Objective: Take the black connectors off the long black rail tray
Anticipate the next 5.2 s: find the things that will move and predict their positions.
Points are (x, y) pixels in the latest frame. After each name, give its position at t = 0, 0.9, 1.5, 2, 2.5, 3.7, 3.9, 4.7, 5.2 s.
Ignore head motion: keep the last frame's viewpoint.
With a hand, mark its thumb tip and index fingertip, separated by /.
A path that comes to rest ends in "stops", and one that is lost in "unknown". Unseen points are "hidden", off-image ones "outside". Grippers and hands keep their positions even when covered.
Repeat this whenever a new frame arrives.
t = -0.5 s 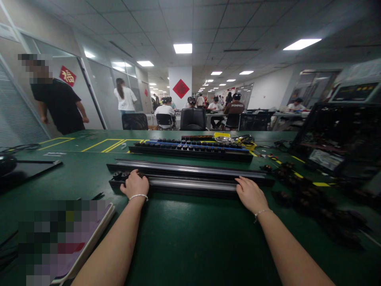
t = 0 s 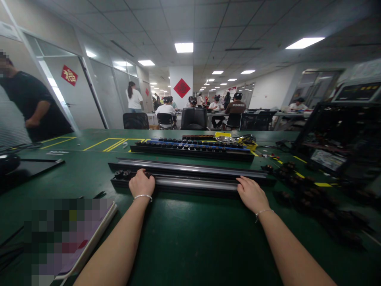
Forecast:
black connector: (148, 175) (158, 175) (167, 176) (167, 176) hidden (179, 178) (182, 179) (189, 180) (193, 181)
left hand: (150, 175)/(145, 171) (159, 177)/(155, 172) (169, 177)/(165, 172) (171, 178)/(164, 172) unknown

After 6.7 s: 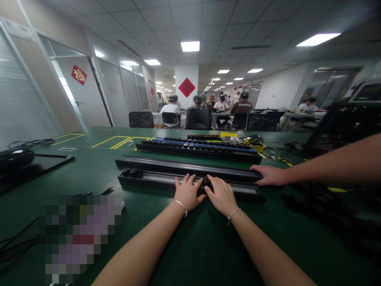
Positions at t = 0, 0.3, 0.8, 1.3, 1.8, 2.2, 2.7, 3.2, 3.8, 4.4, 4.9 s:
black connector: (205, 182) (206, 182) (207, 182) (210, 182) (214, 182) (215, 182) (216, 182) (218, 182) (220, 183) (220, 182) (230, 183)
right hand: (207, 186)/(207, 176) (207, 186)/(208, 177) (205, 182)/(207, 178) (208, 183)/(209, 179) (212, 183)/(212, 180) (213, 183)/(214, 181) (213, 183)/(214, 181) (216, 184)/(217, 181) (219, 184)/(220, 181) (219, 183)/(220, 182) (228, 185)/(228, 182)

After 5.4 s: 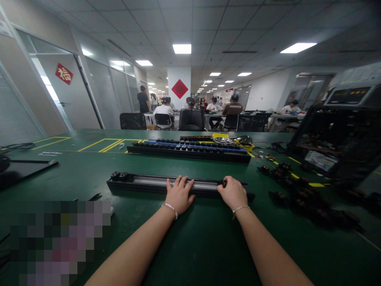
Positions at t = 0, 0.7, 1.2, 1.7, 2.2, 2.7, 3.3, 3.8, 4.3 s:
black connector: (224, 183) (226, 182) (227, 183) (232, 183) (232, 183) (235, 183) (242, 184) (247, 184) (264, 190)
right hand: (222, 185)/(223, 183) (223, 185)/(225, 183) (224, 185)/(225, 183) (227, 185)/(229, 184) (227, 184)/(229, 184) (231, 184)/(234, 185) (237, 184)/(241, 184) (242, 185)/(248, 183) (257, 189)/(263, 189)

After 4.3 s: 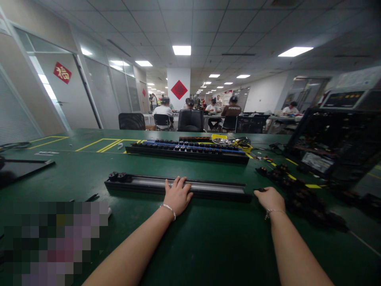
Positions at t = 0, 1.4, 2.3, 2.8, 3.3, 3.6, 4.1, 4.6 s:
black connector: (121, 176) (124, 176) (127, 176) (133, 177) (140, 177) (142, 177) (146, 177) (149, 178)
left hand: (192, 193)/(192, 187) (132, 175)/(119, 174) (130, 177)/(125, 176) (138, 177)/(131, 176) (144, 177)/(138, 177) (147, 177)/(140, 177) (149, 177)/(142, 175) (152, 178)/(146, 175)
right hand: (255, 190)/(261, 190) (223, 185)/(225, 190) (223, 184)/(221, 186) stops

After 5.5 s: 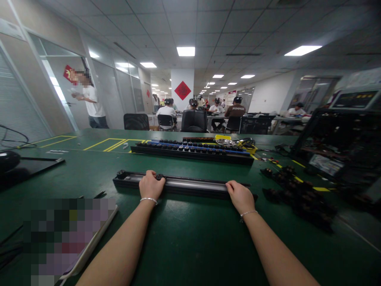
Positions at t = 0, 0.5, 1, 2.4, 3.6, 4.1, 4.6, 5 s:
black connector: (160, 177) (162, 177) (165, 178) (178, 179) (185, 181) (188, 181) (190, 181) (192, 182)
left hand: (161, 178)/(155, 174) (164, 178)/(159, 174) (167, 178)/(161, 175) (179, 182)/(173, 179) (182, 184)/(179, 182) (183, 186)/(183, 183) (184, 188)/(185, 183) (185, 190)/(187, 184)

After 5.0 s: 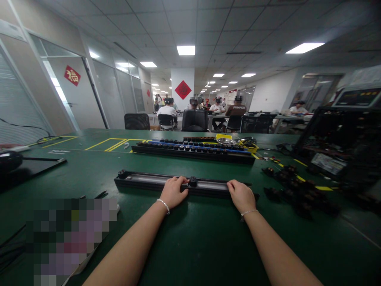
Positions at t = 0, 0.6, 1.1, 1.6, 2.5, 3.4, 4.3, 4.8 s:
black connector: (193, 182) (197, 182) (199, 182) (201, 182) (204, 183) (211, 182) (220, 182) (224, 182)
left hand: (186, 190)/(188, 184) (190, 193)/(192, 184) (190, 196)/(194, 184) (191, 201)/(197, 185) (192, 203)/(195, 187) unknown
right hand: (229, 183)/(228, 187) (209, 186)/(209, 180) (201, 187)/(203, 179) (199, 184)/(202, 179) (201, 183)/(203, 179) (209, 184)/(210, 180) (218, 184)/(219, 182) (221, 184)/(223, 183)

